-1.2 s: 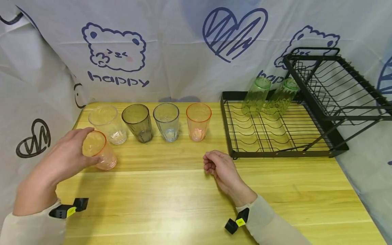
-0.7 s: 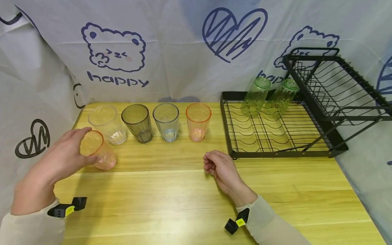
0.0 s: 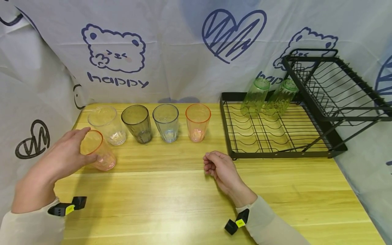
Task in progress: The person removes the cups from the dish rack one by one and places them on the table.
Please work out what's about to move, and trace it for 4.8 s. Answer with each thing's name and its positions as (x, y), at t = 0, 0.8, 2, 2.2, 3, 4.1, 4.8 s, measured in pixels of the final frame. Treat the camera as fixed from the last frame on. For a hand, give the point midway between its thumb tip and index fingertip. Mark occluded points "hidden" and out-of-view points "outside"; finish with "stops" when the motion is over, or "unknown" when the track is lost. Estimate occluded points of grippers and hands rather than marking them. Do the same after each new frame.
left hand: (97, 140) (98, 134) (168, 156) (182, 164) (206, 182) (207, 193) unknown
right hand: (203, 156) (205, 154) (236, 126) (237, 122) (246, 103) (249, 83) (247, 88)

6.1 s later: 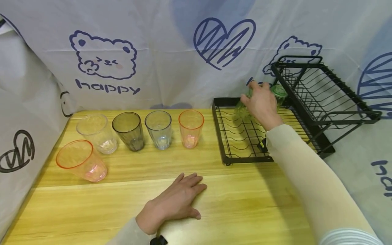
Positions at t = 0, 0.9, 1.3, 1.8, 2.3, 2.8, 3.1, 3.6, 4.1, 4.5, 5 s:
green plastic cup: (246, 107) (241, 114) (233, 128) (216, 143) (204, 153) (202, 154) (201, 157) (191, 164) (189, 168) (185, 170) (149, 161)
left hand: (202, 197) (198, 187) (194, 176) (188, 165) (186, 160) (183, 155) (183, 154) (186, 161) (187, 162) (182, 164) (151, 155)
right hand: (242, 91) (239, 101) (233, 114) (219, 129) (210, 137) (212, 138) (213, 142) (204, 149) (198, 154) (193, 155) (195, 161)

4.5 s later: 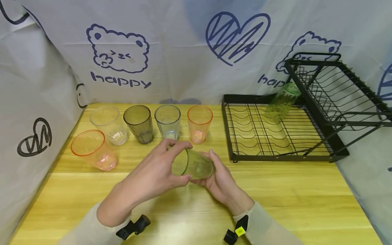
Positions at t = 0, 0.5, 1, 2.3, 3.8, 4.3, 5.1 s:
green plastic cup: (192, 165) (159, 154) (141, 151) (132, 150) (132, 151) (128, 148) (128, 148)
left hand: (190, 159) (160, 149) (145, 144) (138, 140) (140, 140) (157, 148) (201, 191)
right hand: (200, 150) (202, 156) (202, 162) (196, 176) (197, 176) (208, 159) (258, 101)

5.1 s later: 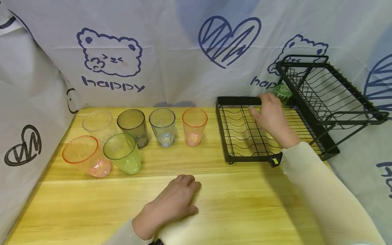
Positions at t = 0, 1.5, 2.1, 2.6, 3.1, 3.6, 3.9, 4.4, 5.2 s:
green plastic cup: (281, 97) (268, 107) (267, 108) (265, 109) (260, 110) (249, 113) (240, 118) (226, 131) (205, 153)
left hand: (197, 193) (197, 196) (196, 195) (197, 195) (197, 195) (196, 185) (193, 177) (188, 163) (187, 153)
right hand: (251, 102) (266, 91) (265, 93) (265, 92) (259, 96) (251, 101) (244, 105) (230, 121) (215, 139)

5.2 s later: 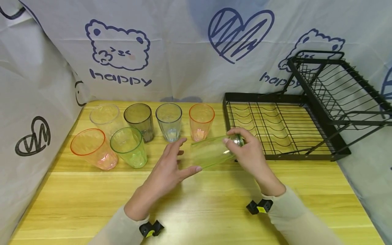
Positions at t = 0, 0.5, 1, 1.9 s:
green plastic cup: (214, 152) (206, 158) (196, 158) hidden
right hand: (222, 136) (216, 142) (206, 147) unknown

